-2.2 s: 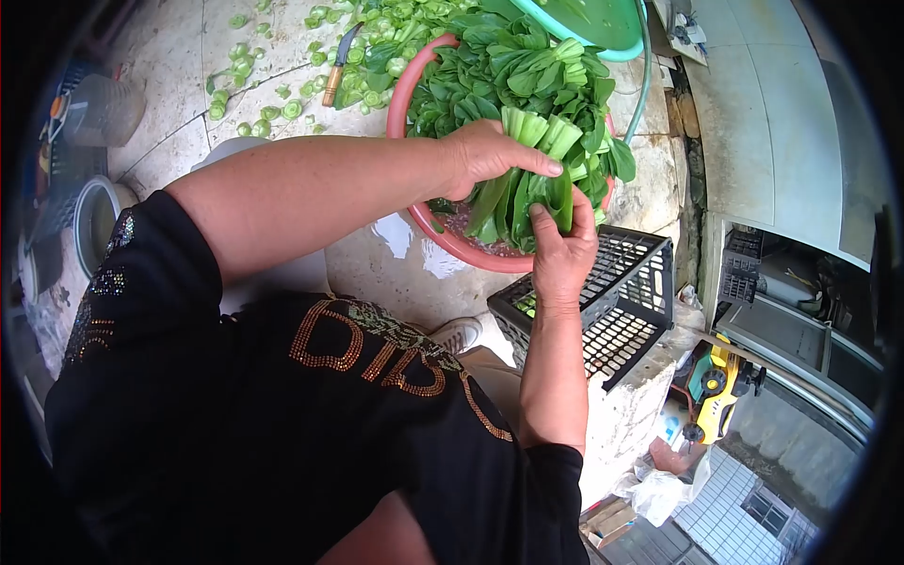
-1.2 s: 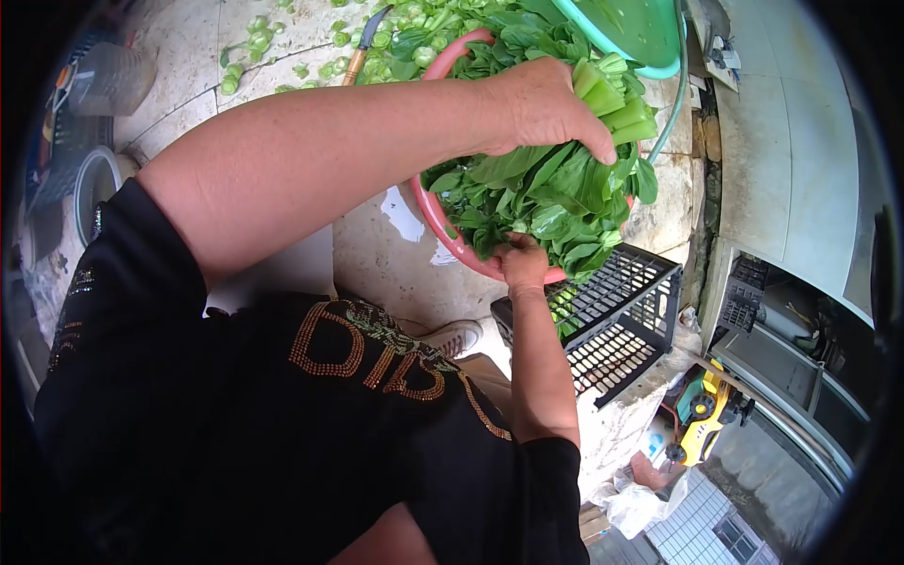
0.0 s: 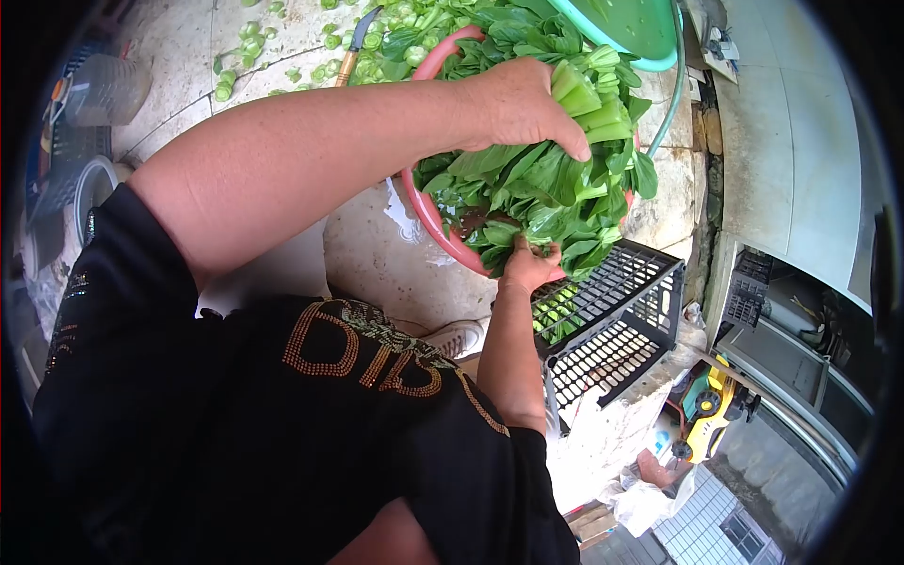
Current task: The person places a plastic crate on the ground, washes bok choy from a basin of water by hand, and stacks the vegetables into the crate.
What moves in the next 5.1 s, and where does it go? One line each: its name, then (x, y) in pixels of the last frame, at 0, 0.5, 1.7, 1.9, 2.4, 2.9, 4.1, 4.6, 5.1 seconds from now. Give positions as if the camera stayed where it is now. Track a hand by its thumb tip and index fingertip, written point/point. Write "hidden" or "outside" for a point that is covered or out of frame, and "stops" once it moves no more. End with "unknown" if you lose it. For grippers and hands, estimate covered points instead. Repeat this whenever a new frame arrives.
bunch of bok choy: (562, 134) (534, 201) (562, 99) (563, 105) (573, 114) (569, 115) (563, 122) (557, 122) (515, 176)
left hand: (584, 159)/(581, 131) (536, 201)/(540, 174) (599, 130)/(592, 87) (602, 135)/(596, 93) (610, 147)/(605, 111) (606, 151)/(600, 107) (593, 156)/(587, 116) (591, 150)/(588, 113) (548, 186)/(527, 157)
right hand: (517, 236)/(549, 239) (529, 232)/(605, 226) (447, 199)/(459, 200) (461, 214)/(463, 204) (439, 185)/(447, 182) (477, 226)/(478, 224) (519, 235)/(521, 236) (536, 253)/(538, 245) (621, 300)/(626, 275)

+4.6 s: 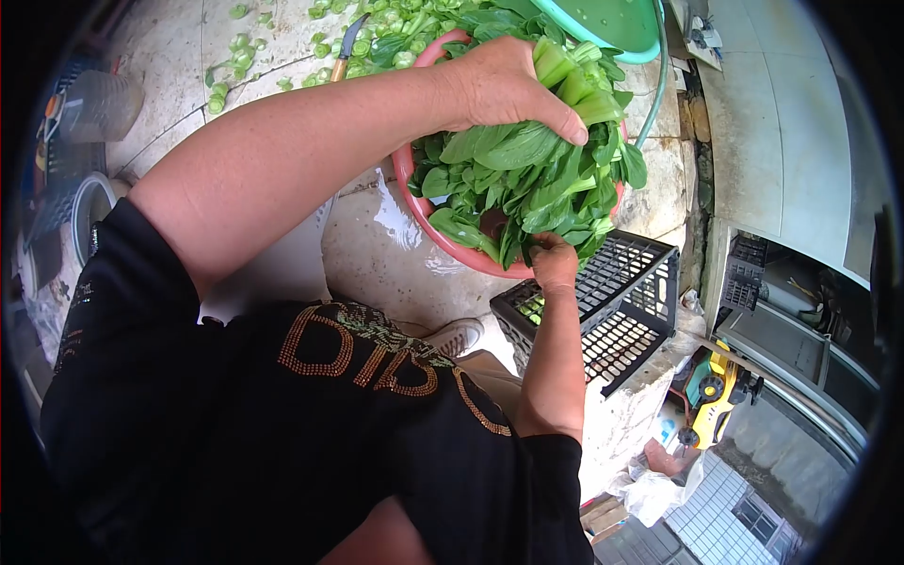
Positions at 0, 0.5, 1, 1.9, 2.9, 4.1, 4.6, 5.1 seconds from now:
bunch of bok choy: (545, 116) (507, 170) (599, 180) (645, 252) (566, 328) (573, 304) stops
bunch of bok choy: hidden hidden hidden hidden hidden hidden (497, 230) (564, 213)
left hand: (578, 141)/(574, 106) (540, 178)/(518, 153) (600, 201)/(611, 162) (616, 268)/(631, 224) (541, 203)/(544, 183) (578, 198)/(569, 185) (532, 183)/(537, 168) (537, 231)/(542, 196)
right hand: (532, 247)/(534, 239) (617, 284)/(620, 259) (597, 249)/(618, 223) (564, 235)/(617, 211) (576, 301)/(598, 282) (584, 285)/(584, 277) (492, 239)/(502, 221) (564, 215)/(581, 199)

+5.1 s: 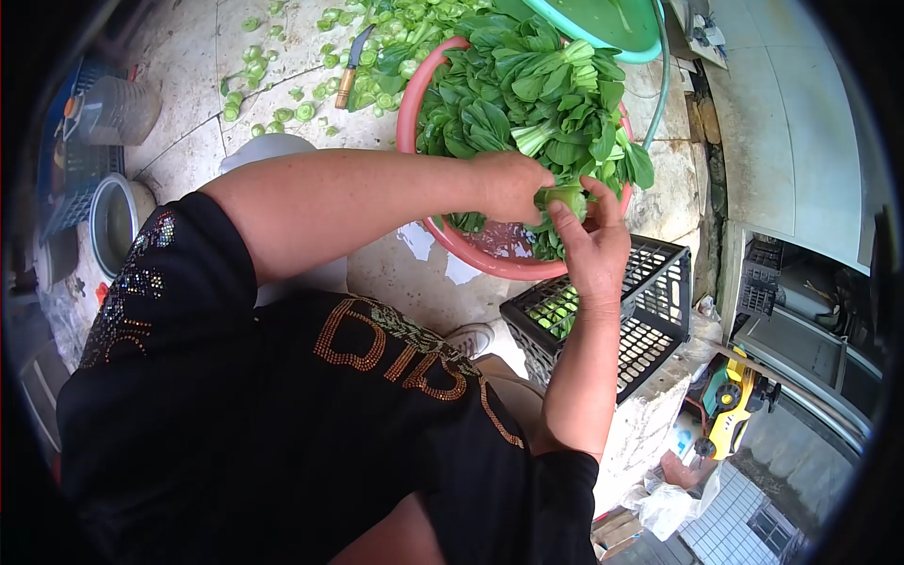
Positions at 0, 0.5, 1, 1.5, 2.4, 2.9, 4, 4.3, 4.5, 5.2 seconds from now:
bunch of bok choy: (559, 205) (552, 103) (555, 105) (517, 133) (539, 123) (550, 100) (522, 157) (523, 155) (532, 139) (536, 148)
left hand: (533, 224)/(540, 191) (580, 104)/(569, 93) (571, 129)/(568, 116) (507, 154)/(515, 128) (573, 139)/(583, 114) (594, 111)/(597, 93) (536, 156)/(550, 139) (549, 177)/(553, 139) (558, 163)/(560, 119) (562, 173)/(568, 129)
right hand: (558, 205)/(576, 190) (472, 225)/(480, 228) (476, 238)/(494, 220) (505, 228)/(513, 199) (549, 188)/(572, 198) (486, 234)/(493, 217) (527, 180)/(547, 173) (534, 186)/(552, 178) (608, 224)/(628, 228) (529, 224)/(525, 223)

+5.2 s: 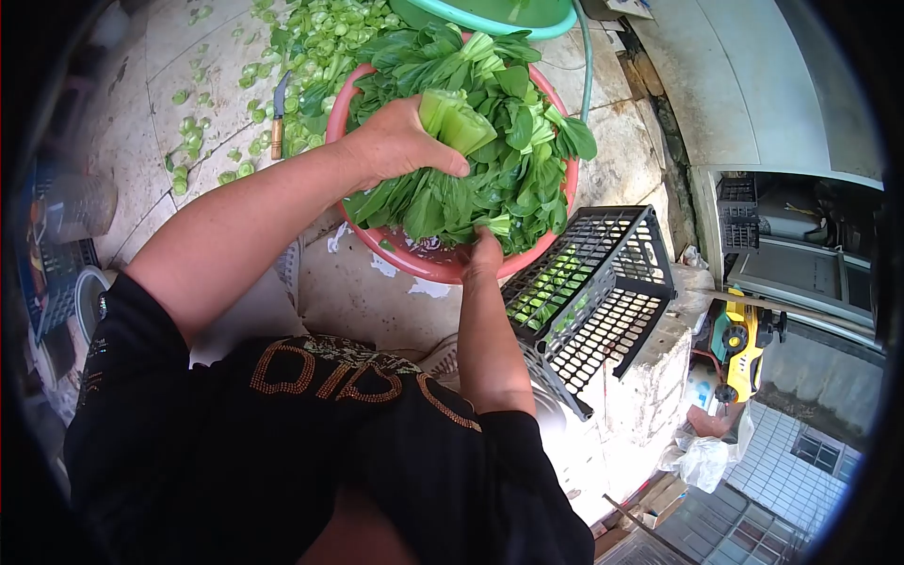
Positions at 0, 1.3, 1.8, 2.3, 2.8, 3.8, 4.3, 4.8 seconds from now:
bunch of bok choy: (438, 155) (417, 196) (417, 192) (411, 196) (440, 208) (634, 300) (547, 335) (550, 340)
left hand: (468, 173)/(468, 126) (433, 223)/(432, 166) (415, 214)/(418, 157) (416, 224)/(419, 163) (445, 240)/(455, 180) (514, 240)/(531, 190) (477, 218)/(482, 185) (479, 204)/(482, 178)
right hand: (478, 225)/(476, 225) (442, 227)/(439, 235) (462, 233)/(463, 235) (439, 221)/(444, 231) (460, 220)/(472, 207) (622, 314)/(658, 283) (527, 348)/(541, 316) (541, 344)/(556, 306)

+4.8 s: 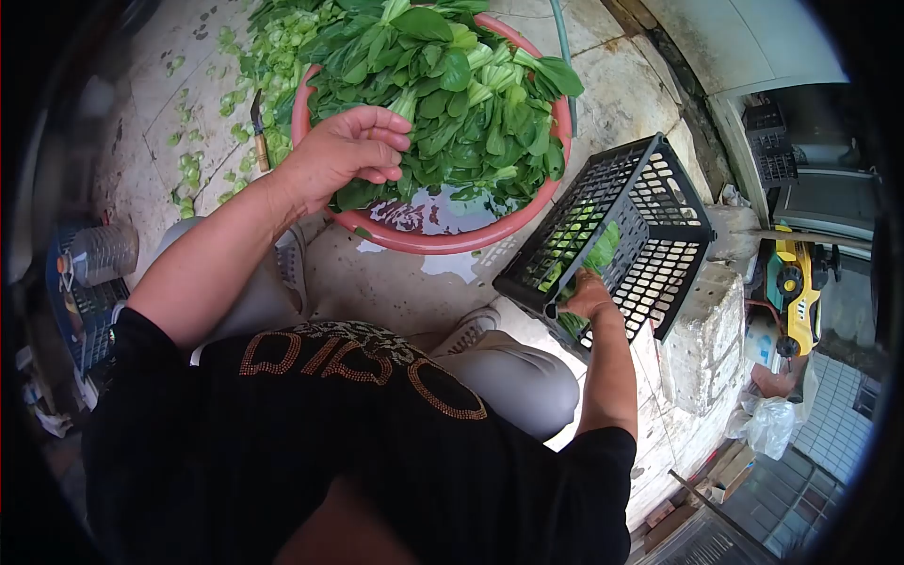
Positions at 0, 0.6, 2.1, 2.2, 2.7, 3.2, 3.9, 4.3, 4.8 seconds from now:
bunch of bok choy: hidden (488, 183) (396, 144) (370, 93) (300, 47) (313, 59) (373, 139) (400, 159) (345, 91)
left hand: (394, 150)/(402, 125) (349, 159)/(367, 140) (389, 182)/(385, 153) (366, 112)/(357, 107) (300, 47)/(312, 43) (315, 65)/(321, 62) (357, 165)/(366, 138) (380, 189)/(398, 153) (357, 87)/(371, 68)
right hand: (560, 308)/(573, 264) (490, 182)/(503, 162) (394, 148)/(408, 136) (409, 142)/(420, 131) (386, 147)/(391, 139) (400, 226)/(406, 200) (437, 204)/(450, 191) (419, 158)/(419, 143) (466, 208)/(482, 194)

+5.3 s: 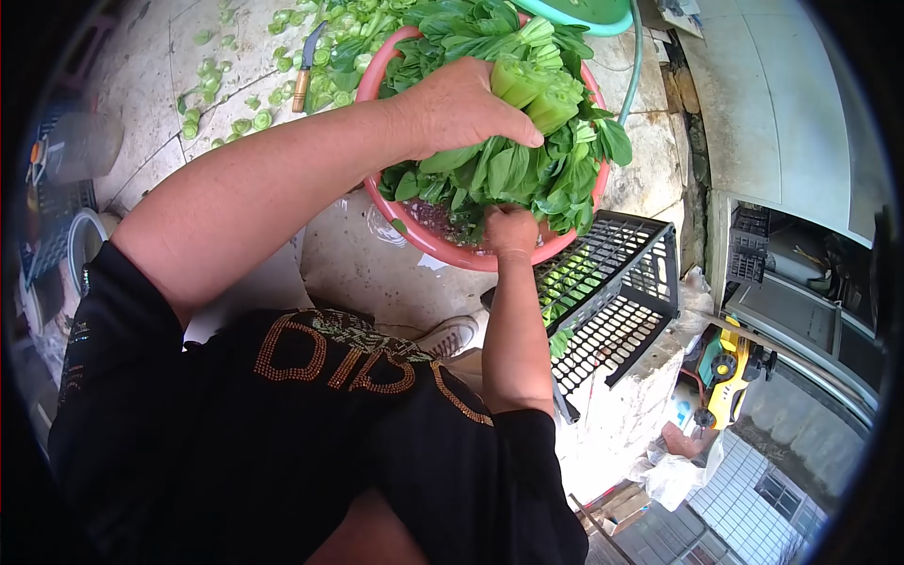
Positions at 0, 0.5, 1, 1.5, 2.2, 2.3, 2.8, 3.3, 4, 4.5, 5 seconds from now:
bunch of bok choy: (514, 127) (520, 132) (487, 137) (465, 181) (496, 153) (497, 154) (491, 191) (509, 197) (549, 230) (664, 326) (579, 302)
left hand: (537, 142)/(540, 117) (549, 146)/(561, 123) (505, 149)/(506, 130) (481, 195)/(474, 183) (528, 180)/(537, 139) (524, 185)/(534, 145) (491, 219)/(500, 165) (502, 240)/(525, 168) (547, 280)/(567, 202) (557, 210)/(564, 172) (517, 223)/(532, 189)
right hand: (487, 210)/(488, 215) (482, 207)/(484, 216) (492, 226)/(503, 225) (455, 224)/(499, 203) (512, 216)/(510, 218) (488, 213)/(488, 214) (493, 220)/(508, 214) (514, 233)/(539, 207) (513, 237)/(545, 205) (652, 329)/(676, 316) (550, 311)/(569, 291)

